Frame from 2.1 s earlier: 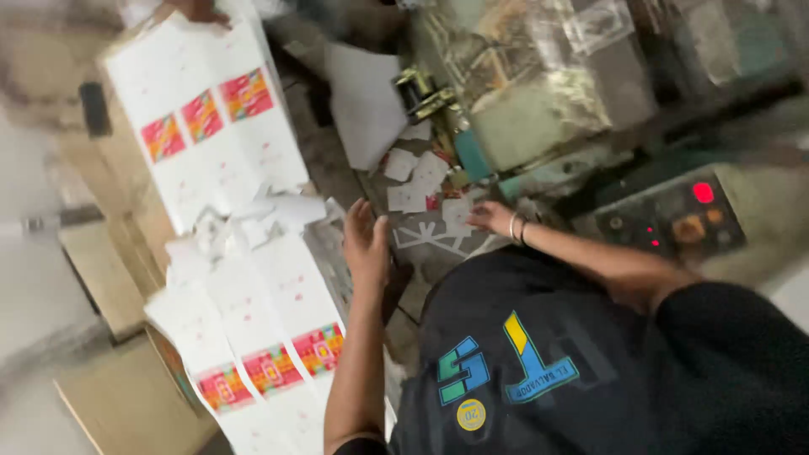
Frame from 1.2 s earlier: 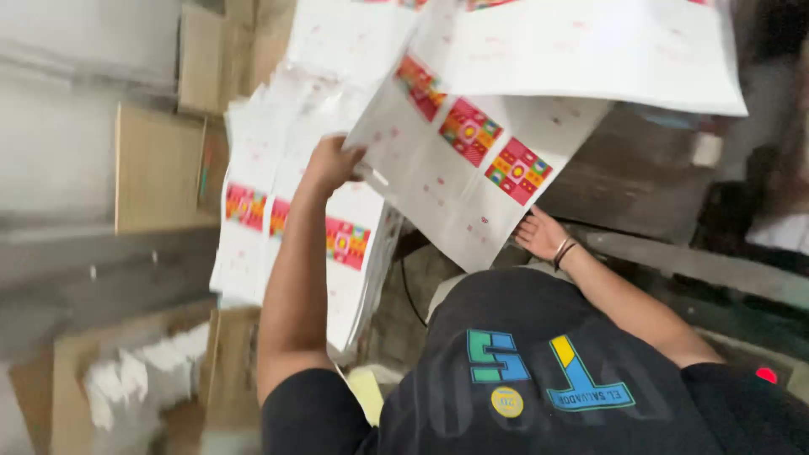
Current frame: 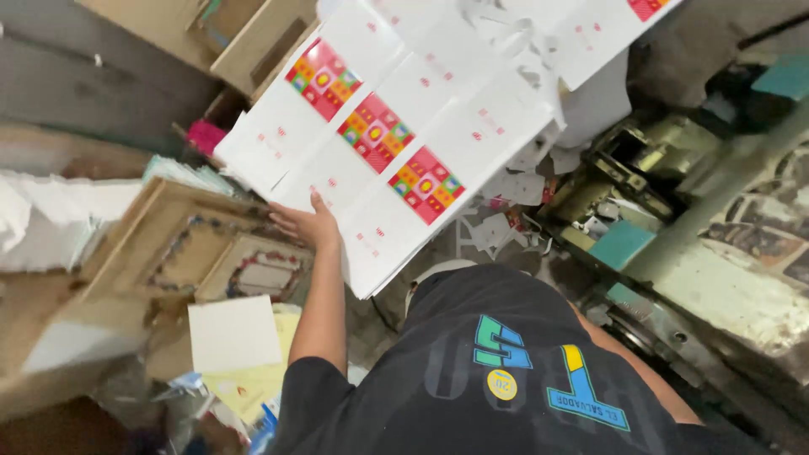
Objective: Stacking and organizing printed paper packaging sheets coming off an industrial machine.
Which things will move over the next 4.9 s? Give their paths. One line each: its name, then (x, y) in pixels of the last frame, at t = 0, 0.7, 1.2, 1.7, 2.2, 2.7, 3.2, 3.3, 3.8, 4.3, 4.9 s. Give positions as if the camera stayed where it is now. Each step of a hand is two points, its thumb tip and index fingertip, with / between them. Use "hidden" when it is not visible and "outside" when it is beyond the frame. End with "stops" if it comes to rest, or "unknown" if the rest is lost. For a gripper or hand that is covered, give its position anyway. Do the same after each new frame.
printed packaging sheet: hidden outside (736, 164) (402, 99) (377, 127) (472, 161) (472, 161) (472, 161) (472, 161) hidden hidden
printed packaging sheet: (607, 25) (607, 25) (607, 25) hidden hidden hidden outside outside (595, 150) (361, 114) (378, 119)
left hand: (319, 199)/(276, 214) (807, 259)/(776, 217) (541, 91)/(530, 87) (303, 177)/(289, 166) (330, 216)/(328, 223) (528, 136)/(513, 97) (794, 272)/(756, 238) (735, 230)/(686, 217) (492, 89)/(482, 85) (309, 225)/(311, 216) (323, 187)/(267, 195)
right hand: (512, 253)/(509, 244) (524, 287)/(520, 284) (580, 253)/(549, 253) (520, 141)/(509, 128) (526, 160)/(521, 164) (508, 250)/(501, 253) (509, 280)/(506, 273) (529, 284)/(524, 279) (571, 232)/(542, 236) (492, 148)/(484, 140) (563, 220)/(560, 217)

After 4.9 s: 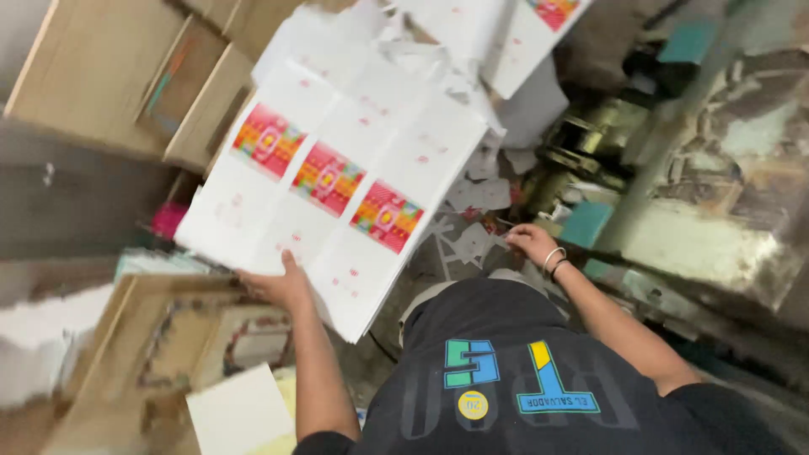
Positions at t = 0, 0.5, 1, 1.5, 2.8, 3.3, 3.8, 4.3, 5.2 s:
printed packaging sheet: (329, 179) (560, 167) (560, 167) (560, 167) hidden hidden hidden hidden hidden
printed packaging sheet: hidden hidden (679, 124) (491, 161) (353, 184) stops
left hand: (295, 249)/(243, 269) (699, 228)/(705, 187) (613, 170)/(606, 166) (406, 118)/(394, 117) unknown
right hand: (519, 226)/(516, 224) (556, 276)/(551, 278) (579, 288)/(569, 288) (522, 225)/(509, 228) (490, 272)/(497, 269) (575, 273)/(564, 246) outside outside outside

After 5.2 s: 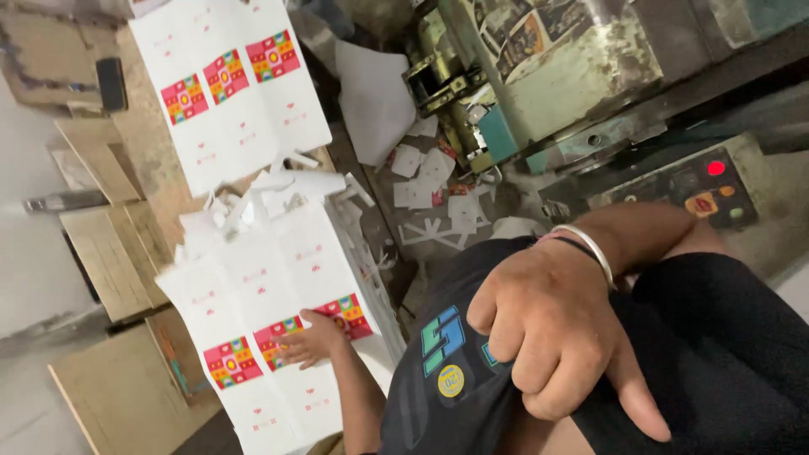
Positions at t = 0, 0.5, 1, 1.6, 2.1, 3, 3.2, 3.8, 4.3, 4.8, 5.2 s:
printed packaging sheet: hidden hidden (449, 7) (348, 212) (328, 340) (318, 347) (306, 351) (309, 333) (300, 336) (309, 325) (285, 348)
left hand: (301, 306)/(272, 333) (594, 51)/(563, 20) (419, 121)/(377, 137) (216, 275)/(212, 277) outside (294, 445)/(294, 438) (331, 433)/(335, 425) (354, 420)/(351, 409) (315, 411)/outside (195, 310)/(193, 311) (263, 217)/(222, 226)
right hand: (677, 434)/(545, 380) outside/(752, 260) outside/(759, 235) (473, 167)/(467, 197) (333, 269)/(323, 251) (382, 205)/(387, 196) (381, 223)/(381, 210) (345, 237)/(339, 224) (350, 294)/(319, 274) (426, 261)/(407, 241) (564, 225)/(573, 205)

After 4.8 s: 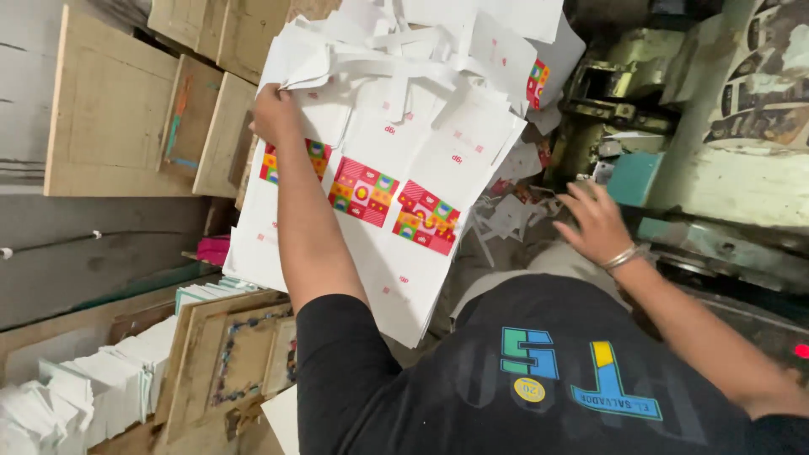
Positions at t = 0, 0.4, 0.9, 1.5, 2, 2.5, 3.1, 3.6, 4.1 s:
printed packaging sheet: (363, 193) (380, 199) (393, 195) (393, 195) hidden hidden hidden hidden hidden
printed packaging sheet: hidden hidden (784, 101) (668, 62) (404, 178) (363, 207) (357, 196) (372, 187) (372, 187)
torn printed paper piece: (512, 66) (512, 66) (512, 66) (512, 66) (512, 66) (512, 66) (512, 66) (501, 89) hidden
left hand: (288, 89)/(283, 88) (480, 61)/(454, 31) outside/(733, 123) (583, 82)/(574, 78) (224, 227)/(209, 221) (307, 312)/(317, 295) (310, 277)/(284, 292) (318, 268)/(290, 301) (319, 254)/(290, 286)
right hand: (553, 228)/(556, 198) (638, 289)/(652, 278) (647, 283)/(646, 271) (671, 228)/(650, 228) (533, 163)/(515, 155) (473, 161)/(466, 155) (511, 126)/(512, 125) (516, 78)/(516, 74) unknown

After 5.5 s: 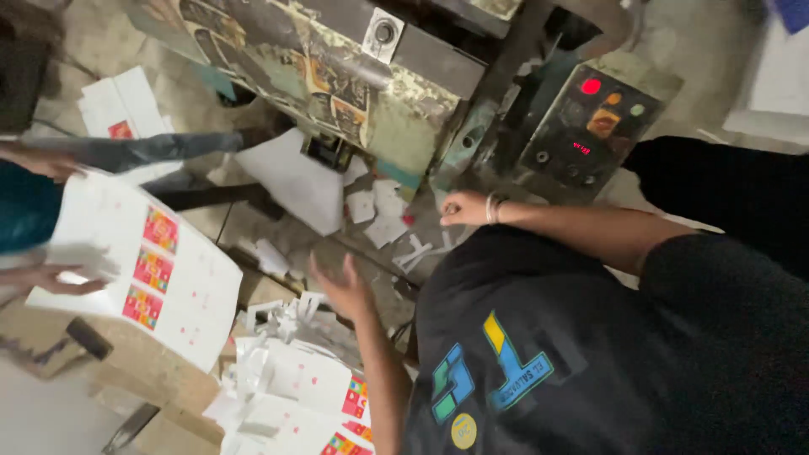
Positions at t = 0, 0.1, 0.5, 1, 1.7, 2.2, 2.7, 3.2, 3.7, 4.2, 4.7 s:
printed packaging sheet: hidden hidden (335, 113) (295, 224) outside (338, 448) (339, 448) (340, 424) (336, 444) outside outside
left hand: (339, 259)/(302, 264) (376, 197)/(335, 186) (336, 136)/(335, 160) (288, 331)/(282, 325) outside outside outside outside outside outside (321, 385)/(298, 398)
right hand: (442, 220)/(443, 210) (445, 227)/(445, 218) (476, 216)/(474, 211) (432, 194)/(437, 210) (297, 389)/(295, 386) (339, 385)/(331, 361) unknown

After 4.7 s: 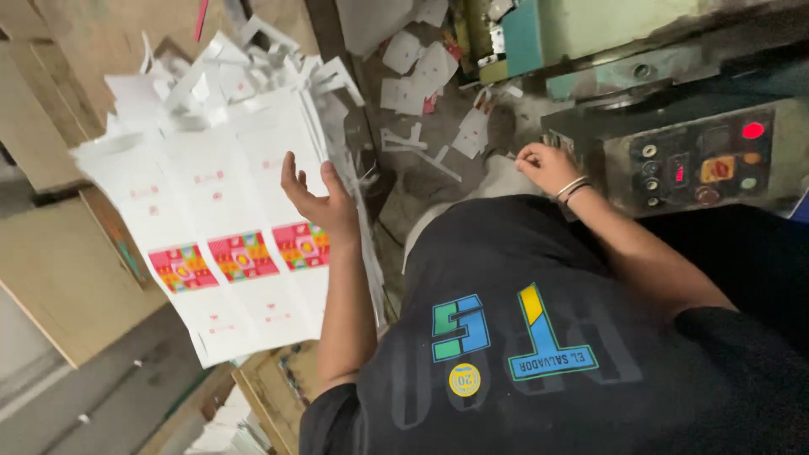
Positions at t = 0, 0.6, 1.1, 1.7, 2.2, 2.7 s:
printed packaging sheet: hidden outside outside (245, 202) (256, 224) (261, 235)
left hand: (322, 167)/(286, 160) outside (405, 7)/(394, 8) (33, 375)/(36, 365) (272, 327)/(275, 326) (235, 316)/(227, 348)
right hand: (516, 162)/(519, 157) (560, 143)/(560, 145) (566, 104)/(555, 111) (372, 155)/(356, 149) (317, 177)/(316, 177) (360, 193)/(374, 168)

